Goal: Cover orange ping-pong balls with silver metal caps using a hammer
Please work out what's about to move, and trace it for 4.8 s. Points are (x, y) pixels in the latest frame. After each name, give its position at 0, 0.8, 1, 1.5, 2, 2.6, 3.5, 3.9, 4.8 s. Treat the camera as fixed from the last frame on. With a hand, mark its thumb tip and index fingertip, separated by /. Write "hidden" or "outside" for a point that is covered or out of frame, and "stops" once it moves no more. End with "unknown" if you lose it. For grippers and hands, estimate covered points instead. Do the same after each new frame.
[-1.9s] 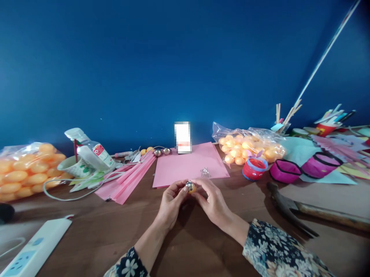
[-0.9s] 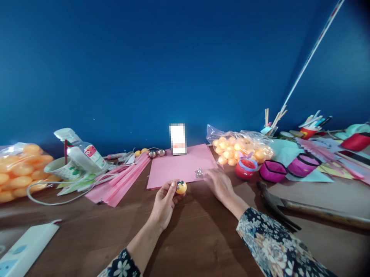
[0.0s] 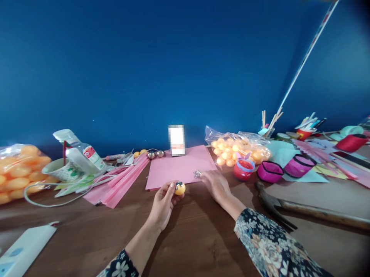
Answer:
left hand: (174, 184)/(177, 183) (174, 185)/(177, 183) (174, 184)/(178, 183) (176, 184)/(179, 182) (177, 185)/(178, 180) (180, 187)/(180, 180) (182, 189)/(180, 180) stops
right hand: (205, 179)/(200, 178) (205, 177)/(203, 178) (205, 177)/(203, 178) (194, 187)/(191, 188) (189, 185)/(189, 187) (189, 186)/(189, 189) stops

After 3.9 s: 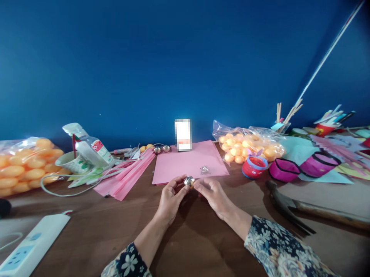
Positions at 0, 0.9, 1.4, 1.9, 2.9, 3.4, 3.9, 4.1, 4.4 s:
right hand: (194, 184)/(194, 188) (194, 184)/(194, 188) (195, 184)/(194, 187) (195, 183)/(197, 186) (191, 191)/(191, 181) (196, 184)/(194, 178) (196, 183)/(189, 182) (199, 178)/(190, 182) (200, 178)/(192, 184)

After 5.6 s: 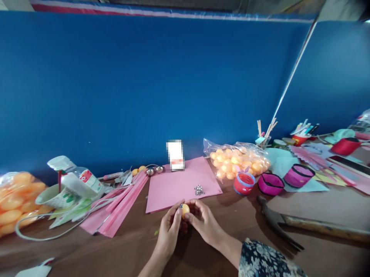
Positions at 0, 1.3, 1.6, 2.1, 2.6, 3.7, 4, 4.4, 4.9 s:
left hand: (181, 209)/(184, 201) (177, 208)/(180, 201) (177, 208)/(178, 199) (184, 213)/(179, 200) (187, 215)/(180, 200) stops
right hand: (186, 214)/(185, 206) (206, 194)/(204, 193) (206, 194)/(204, 195) (210, 191)/(208, 192) (202, 200)/(198, 198) (202, 200)/(198, 199) (204, 197)/(200, 196) (208, 192)/(205, 192) (209, 192)/(206, 192)

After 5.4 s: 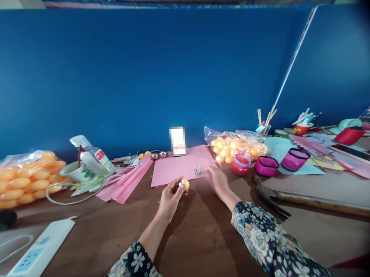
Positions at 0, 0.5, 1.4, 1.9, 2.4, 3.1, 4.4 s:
right hand: (208, 173)/(205, 173) (208, 172)/(205, 173) (208, 172)/(205, 173) (208, 173)/(205, 173) (209, 178)/(205, 174) (295, 200)/(277, 187) (298, 210)/(277, 195)

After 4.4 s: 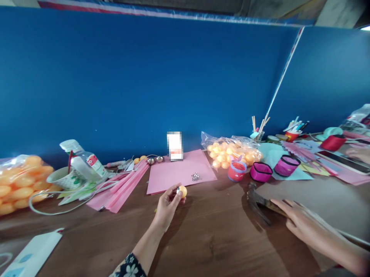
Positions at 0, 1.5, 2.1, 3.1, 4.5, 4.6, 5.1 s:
claw hammer with wooden handle: (284, 211) (253, 226) (251, 226) (218, 222) stops
right hand: (291, 216)/(271, 201) (241, 218)/(243, 226) (237, 221)/(243, 226) (208, 211)/(204, 209) (206, 212)/(203, 212) (207, 211)/(203, 211) (206, 210)/(202, 208)

